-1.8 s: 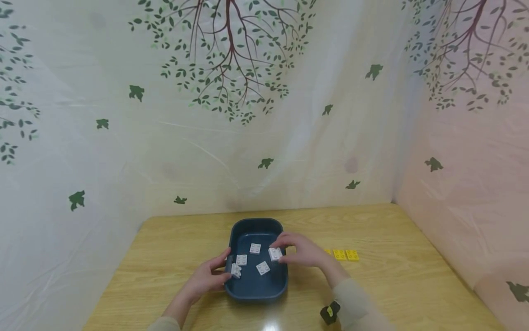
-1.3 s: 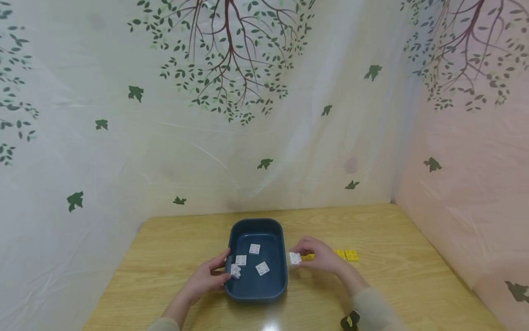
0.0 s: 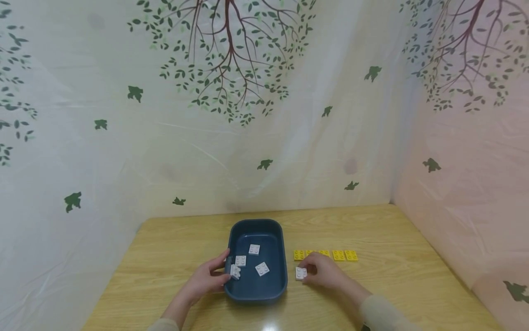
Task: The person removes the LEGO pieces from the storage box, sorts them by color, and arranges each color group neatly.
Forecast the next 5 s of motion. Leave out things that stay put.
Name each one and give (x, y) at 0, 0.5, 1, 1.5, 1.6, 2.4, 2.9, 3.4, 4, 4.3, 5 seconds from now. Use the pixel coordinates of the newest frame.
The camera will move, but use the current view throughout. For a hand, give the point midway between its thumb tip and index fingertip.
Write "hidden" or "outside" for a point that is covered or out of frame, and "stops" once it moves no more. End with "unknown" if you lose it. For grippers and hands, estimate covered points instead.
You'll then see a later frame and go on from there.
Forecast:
right hand: (301, 274) (300, 275) (300, 267) (280, 258) (274, 258) (243, 263) (236, 271) (237, 274) stops

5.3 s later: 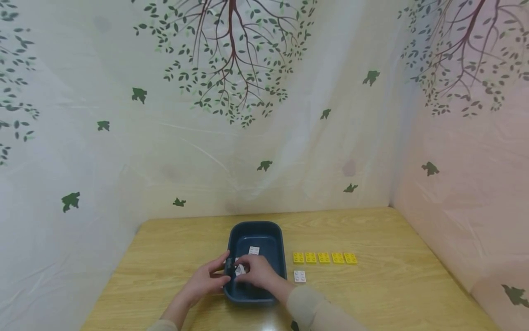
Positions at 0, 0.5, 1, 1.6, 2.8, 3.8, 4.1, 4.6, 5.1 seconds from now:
white square LEGO piece: (240, 270) (242, 274) (243, 277) (245, 280) (245, 279) (282, 261) (303, 266) (315, 273) (315, 271)
right hand: (235, 272) (237, 271) (238, 275) (243, 280) (244, 281) (280, 260) (301, 265) (313, 274) (314, 273)

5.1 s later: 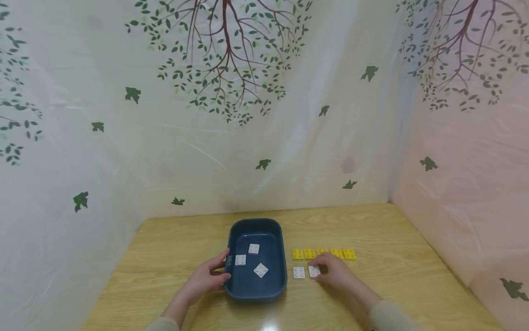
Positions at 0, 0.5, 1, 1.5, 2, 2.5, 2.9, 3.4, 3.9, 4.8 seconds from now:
right hand: (313, 273) (313, 274) (309, 265) (284, 261) (256, 258) (243, 256) (240, 258) stops

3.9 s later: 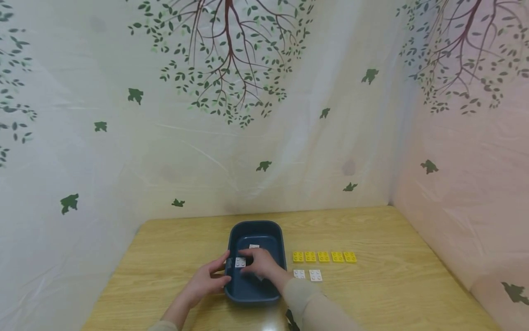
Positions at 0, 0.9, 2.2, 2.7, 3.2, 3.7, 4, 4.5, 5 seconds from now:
white square LEGO piece: (240, 262) (240, 263) (241, 261) (243, 262) (258, 264) (289, 261) (305, 262) (323, 265) (333, 271)
right hand: (239, 262) (240, 262) (240, 262) (242, 261) (257, 264) (288, 260) (304, 261) (322, 265) (331, 271)

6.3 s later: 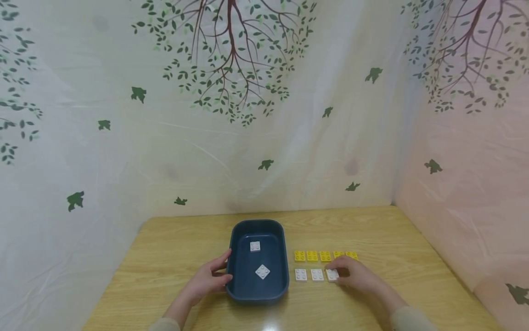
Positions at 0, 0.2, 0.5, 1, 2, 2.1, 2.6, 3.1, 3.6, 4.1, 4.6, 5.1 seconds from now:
right hand: (330, 275) (330, 276) (330, 276) (331, 266) (274, 265) (270, 266) (262, 269) (262, 270) (258, 273) (258, 277) stops

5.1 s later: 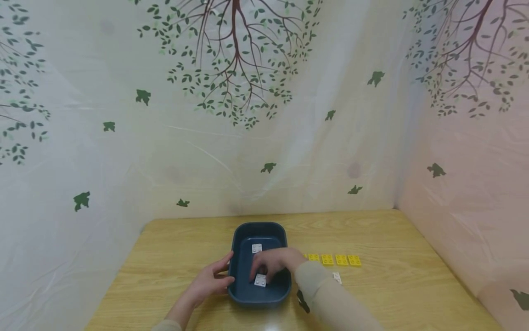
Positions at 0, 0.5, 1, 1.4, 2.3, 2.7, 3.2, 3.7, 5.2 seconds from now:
white square LEGO piece: (260, 280) (258, 279) (256, 282) (252, 275) (270, 265) (286, 261) (314, 263) (335, 270) (351, 280)
right hand: (260, 281) (258, 281) (256, 283) (251, 276) (269, 266) (286, 262) (312, 264) (334, 270) (349, 281)

